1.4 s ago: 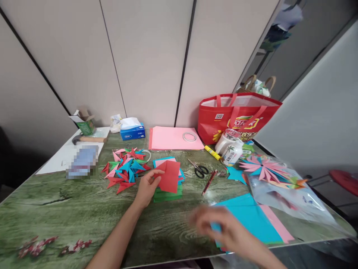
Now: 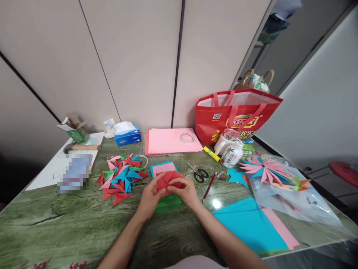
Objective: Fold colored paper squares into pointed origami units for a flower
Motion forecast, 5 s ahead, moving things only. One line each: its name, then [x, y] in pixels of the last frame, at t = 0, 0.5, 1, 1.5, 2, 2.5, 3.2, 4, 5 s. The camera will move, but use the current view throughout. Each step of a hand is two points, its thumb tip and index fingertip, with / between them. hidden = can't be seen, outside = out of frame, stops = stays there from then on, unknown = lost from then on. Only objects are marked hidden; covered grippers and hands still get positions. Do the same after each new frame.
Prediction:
left hand: [167, 188]/[166, 174] [166, 187]/[165, 177] [168, 190]/[166, 176] [165, 187]/[166, 177] [168, 190]/[167, 180] [167, 191]/[167, 181] [165, 190]/[164, 180] [162, 186]/[160, 173] [163, 190]/[164, 177]
right hand: [168, 188]/[168, 185] [171, 183]/[167, 180] [171, 185]/[169, 179] [172, 185]/[170, 178] [172, 186]/[172, 181] [169, 191]/[174, 185] [176, 188]/[179, 166] [174, 184]/[171, 182] [169, 201]/[167, 193]

